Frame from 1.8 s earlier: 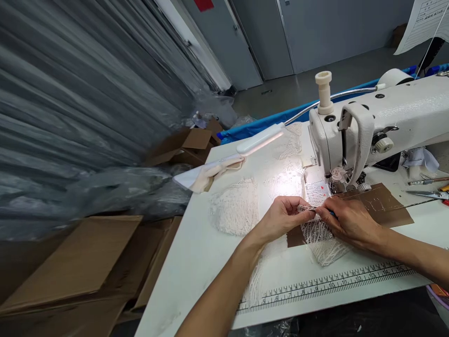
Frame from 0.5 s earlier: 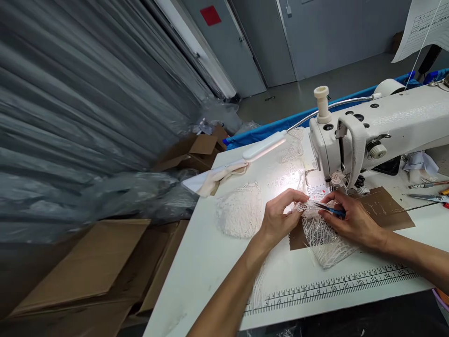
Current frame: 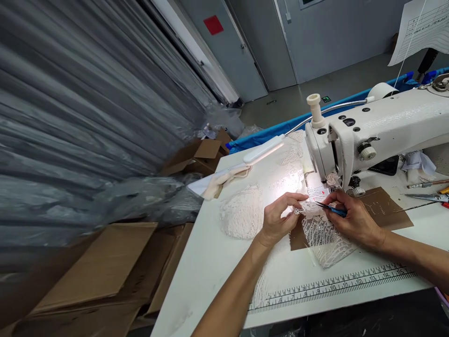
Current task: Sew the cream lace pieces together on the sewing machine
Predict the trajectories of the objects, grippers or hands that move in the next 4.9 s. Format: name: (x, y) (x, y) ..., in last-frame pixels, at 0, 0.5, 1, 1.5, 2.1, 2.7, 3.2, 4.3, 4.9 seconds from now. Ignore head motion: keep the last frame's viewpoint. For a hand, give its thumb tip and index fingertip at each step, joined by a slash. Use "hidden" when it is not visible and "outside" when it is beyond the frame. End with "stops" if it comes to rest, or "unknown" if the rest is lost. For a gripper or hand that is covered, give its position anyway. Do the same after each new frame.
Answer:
blue thread snips: (333, 210) (333, 207) (321, 210) (323, 217) (335, 211) (329, 218) (333, 207) (335, 208) (315, 274)
left hand: (298, 207)/(299, 212) (318, 213)/(315, 214) (320, 220)/(315, 226) (321, 225)/(318, 229) (322, 224)/(319, 225) (322, 223)/(319, 225) (320, 233)/(320, 201) (315, 212)/(312, 219) (307, 219)/(310, 201)
right hand: (325, 209)/(326, 206) (319, 207)/(322, 206) (323, 205)/(331, 219) (313, 218)/(322, 222) (320, 206)/(333, 218) (317, 215)/(324, 222) (317, 210)/(326, 207) (322, 208)/(327, 217) (323, 253)/(307, 253)

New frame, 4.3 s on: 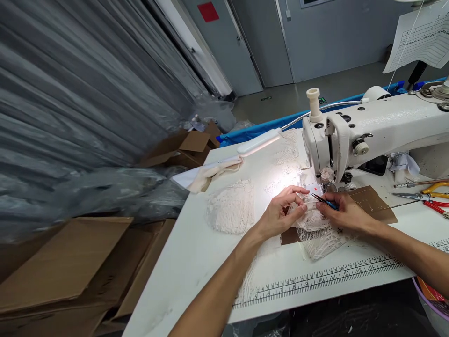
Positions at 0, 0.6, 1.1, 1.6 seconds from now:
blue thread snips: (327, 202) (304, 264) (360, 227) (364, 212)
cream lace piece: (319, 227) (313, 223) (324, 231) (295, 212)
left hand: (307, 206)/(303, 214) (299, 212)/(302, 197) (320, 219)/(305, 219) (263, 182)/(264, 191)
right hand: (314, 203)/(318, 212) (313, 246)/(297, 247) (352, 226)/(344, 209) (291, 228)/(297, 247)

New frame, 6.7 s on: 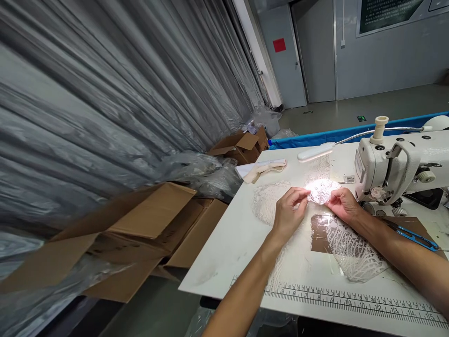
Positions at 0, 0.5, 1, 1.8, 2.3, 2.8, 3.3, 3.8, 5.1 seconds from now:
left hand: (307, 198)/(312, 193) (307, 187)/(304, 193) (321, 181)/(315, 184) (318, 182)/(312, 175) (320, 187)/(315, 179) (319, 187)/(312, 176) (319, 188)/(312, 176) (317, 185)/(318, 184) (320, 190)/(317, 182)

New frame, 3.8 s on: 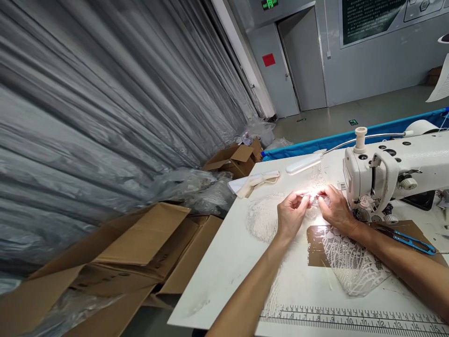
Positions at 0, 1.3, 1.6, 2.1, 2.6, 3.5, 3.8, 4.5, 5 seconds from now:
left hand: (310, 196)/(310, 195) (312, 201)/(309, 193) (312, 197)/(310, 193) (317, 203)/(311, 191) (312, 198)/(309, 192) (312, 203)/(311, 192) (310, 198)/(309, 202) (311, 195)/(309, 195) (314, 197)/(305, 186)

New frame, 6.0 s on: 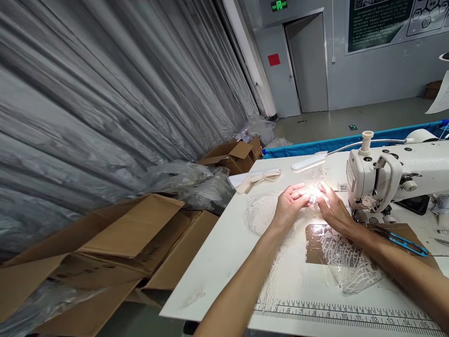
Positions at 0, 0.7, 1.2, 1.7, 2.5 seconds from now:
left hand: (313, 196)/(306, 185) (314, 196)/(308, 188) (314, 198)/(313, 192) (318, 200)/(315, 193) (330, 213)/(332, 202)
right hand: (317, 196)/(314, 188) (323, 205)/(317, 195) (386, 228)/(382, 223) (385, 234)/(382, 223) (345, 230)/(334, 220)

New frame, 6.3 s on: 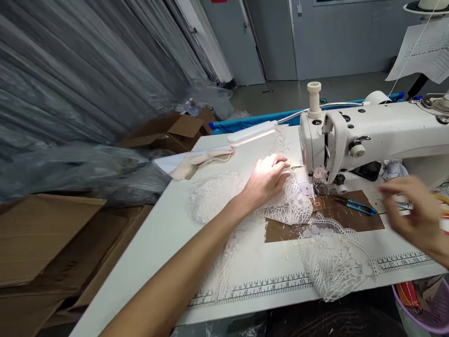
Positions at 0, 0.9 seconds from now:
left hand: (287, 172)/(289, 171) (307, 196)/(309, 189)

